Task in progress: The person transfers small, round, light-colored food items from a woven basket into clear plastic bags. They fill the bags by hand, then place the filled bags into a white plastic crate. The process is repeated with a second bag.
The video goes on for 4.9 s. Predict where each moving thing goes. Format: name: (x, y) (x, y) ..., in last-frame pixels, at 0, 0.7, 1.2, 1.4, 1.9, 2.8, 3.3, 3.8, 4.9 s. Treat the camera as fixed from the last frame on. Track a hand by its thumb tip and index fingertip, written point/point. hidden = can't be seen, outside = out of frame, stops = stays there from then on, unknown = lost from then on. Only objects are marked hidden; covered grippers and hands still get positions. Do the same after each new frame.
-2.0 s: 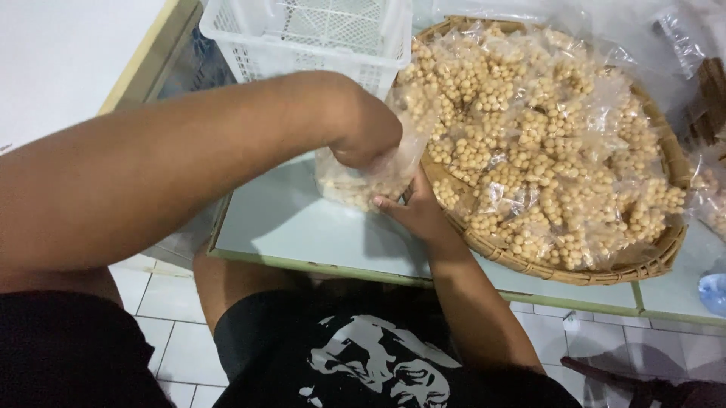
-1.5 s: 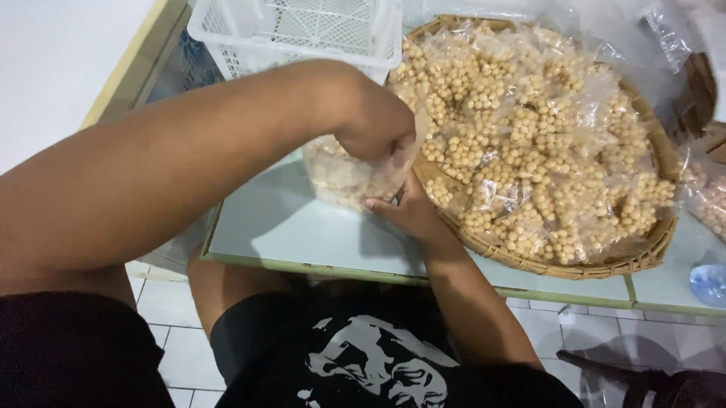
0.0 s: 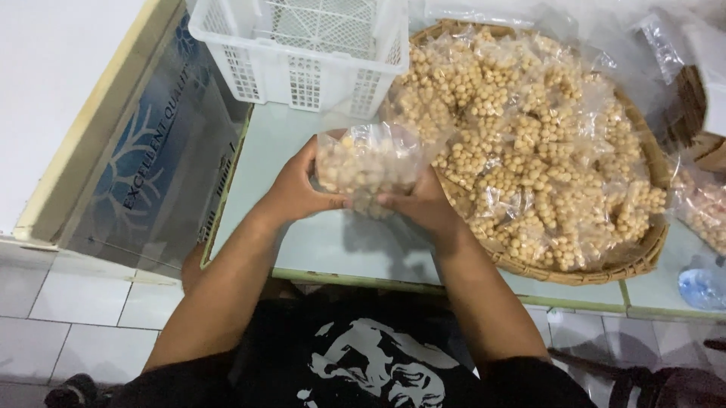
large clear bag full of snack packets: (369, 168) (384, 163) (384, 165) (386, 164) (390, 170) (386, 179) (393, 153) (380, 171) (376, 169)
left hand: (356, 210)/(344, 137) (370, 204)/(357, 132) (385, 197)/(369, 119) (379, 188)/(361, 131) (367, 211)/(363, 154) (362, 225)/(362, 174) (316, 183)/(307, 119) (294, 148)/(298, 122) (282, 141)/(293, 123)
right hand: (358, 208)/(369, 151) (385, 203)/(402, 138) (400, 206)/(416, 116) (396, 196)/(408, 136) (387, 209)/(401, 162) (385, 222)/(404, 164) (388, 194)/(400, 173) (368, 208)/(397, 170) (361, 212)/(375, 189)

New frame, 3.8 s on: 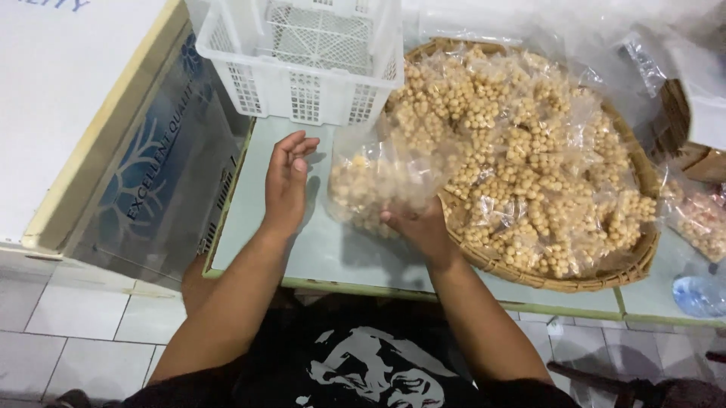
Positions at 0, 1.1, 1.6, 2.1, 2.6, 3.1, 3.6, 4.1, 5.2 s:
large clear bag full of snack packets: (380, 181) (376, 180) (396, 145) (361, 140) (363, 145) (367, 149) (374, 155) (358, 137) (353, 139)
small packet of round snacks: hidden hidden hidden hidden (505, 141) (542, 94) (437, 118) (423, 84) (378, 129)
left hand: (299, 159)/(302, 134) (287, 152)/(297, 136) (303, 181)/(342, 178) (292, 135)/(341, 133) (297, 144)/(341, 151) (304, 156)/(353, 152) (306, 155)/(351, 150) (298, 155)/(342, 137) (296, 154)/(350, 137)
right hand: (368, 217)/(396, 181) (362, 221)/(375, 200) (374, 188)/(407, 165) (431, 197)/(430, 154) (495, 148)/(495, 138) (565, 82)/(563, 91) (443, 118)/(439, 108) (428, 85)/(413, 73) (388, 130)/(406, 155)

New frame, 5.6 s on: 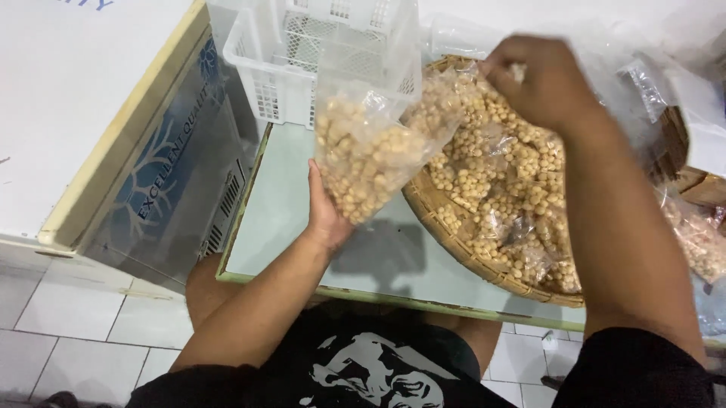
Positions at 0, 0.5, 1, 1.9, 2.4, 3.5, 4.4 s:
large clear bag full of snack packets: (366, 150) (372, 153) (383, 162) (390, 167) (377, 163) (375, 159) (369, 136)
small packet of round snacks: (395, 145) (403, 151) (419, 164) hidden hidden hidden hidden
small packet of round snacks: hidden (477, 141) (462, 90) (414, 148) (404, 147) (388, 125) hidden
left hand: (310, 161)/(357, 147) (310, 153)/(354, 151) (319, 162)/(363, 153) (324, 163)/(364, 156) (320, 163)/(365, 156) (314, 164)/(357, 155) (300, 149)/(339, 140)
right hand: (482, 72)/(485, 75) (482, 142)/(481, 136) (488, 42)/(482, 48) (424, 128)/(405, 132) (426, 160)/(404, 150) (408, 134)/(378, 118) (366, 190)/(396, 140)

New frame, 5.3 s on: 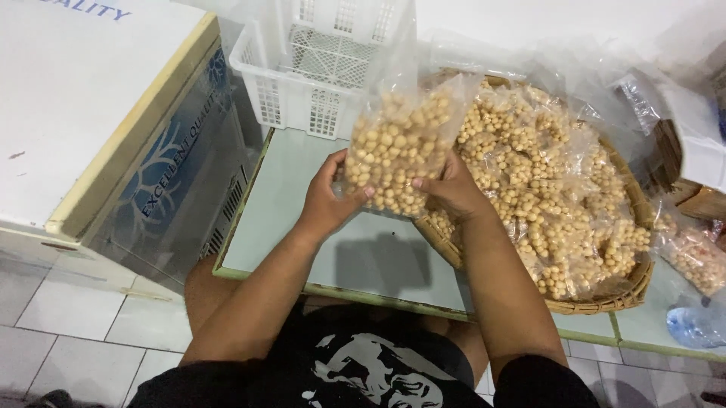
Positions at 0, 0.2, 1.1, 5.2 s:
large clear bag full of snack packets: (399, 147) (375, 166) (368, 176) hidden
white plastic crate: (323, 65) (323, 65) (323, 65) (324, 109)
left hand: (378, 192)/(354, 150) (363, 171)/(336, 118) (361, 130)/(357, 130) unknown
right hand: (405, 189)/(418, 140) (389, 204)/(394, 156) (419, 136)/(417, 134) (362, 198)/(366, 190)

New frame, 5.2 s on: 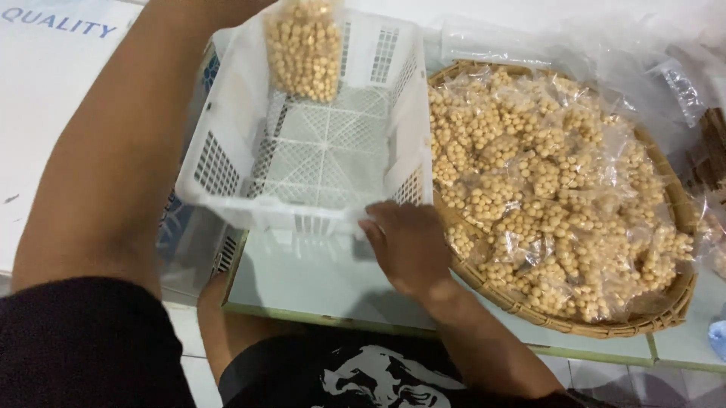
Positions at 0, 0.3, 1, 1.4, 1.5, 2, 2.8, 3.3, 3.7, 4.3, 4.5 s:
white plastic crate: (318, 130) (335, 97) (334, 73) (330, 61) stops
long clear plastic bag: hidden hidden hidden hidden hidden hidden (408, 154) (338, 227) (381, 228) (386, 219) (409, 217)
right hand: (365, 224)/(369, 212) (359, 150)/(372, 170) (364, 106)/(369, 109) (468, 33)/(463, 38) (454, 49)/(453, 54) (438, 50)/(454, 35) (558, 222)/(529, 185) (389, 269)/(375, 236) (354, 299)/(386, 228) (406, 246)/(438, 196) (431, 239)/(458, 193)

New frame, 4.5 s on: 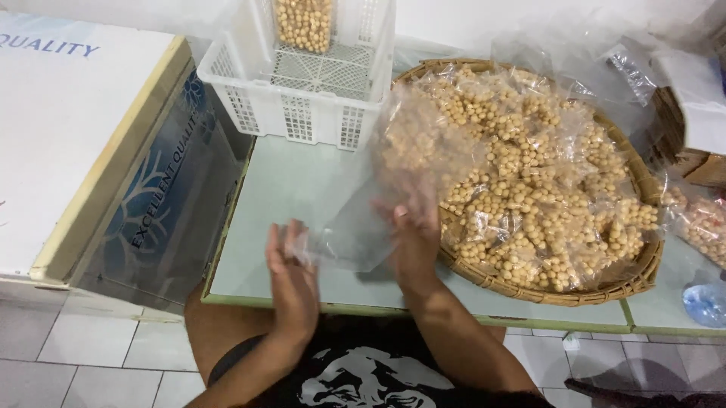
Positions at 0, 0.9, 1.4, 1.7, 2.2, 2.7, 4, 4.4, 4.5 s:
long clear plastic bag: (380, 193) (341, 171) (344, 177) (364, 188) (382, 205) (382, 213) (401, 231) (415, 226) (414, 227)
small packet of round snacks: (430, 217) (434, 218) (435, 209) (492, 184) (473, 213) (410, 240) (335, 221) (344, 211) (341, 219)
left hand: (280, 252)/(282, 222) (263, 176)/(307, 156) (268, 180)/(314, 163) (276, 182)/(319, 168) (293, 195)/(321, 175) (300, 194)/(326, 176) (324, 203)/(343, 173) (341, 202)/(356, 197) (338, 200)/(355, 196)
right hand: (399, 207)/(425, 170) (434, 226)/(434, 204) (433, 224)/(441, 202) (489, 191)/(517, 163) (473, 242)/(490, 202) (454, 253)/(439, 231) (342, 227)/(324, 198) (355, 218)/(342, 193) (356, 219)/(344, 195)

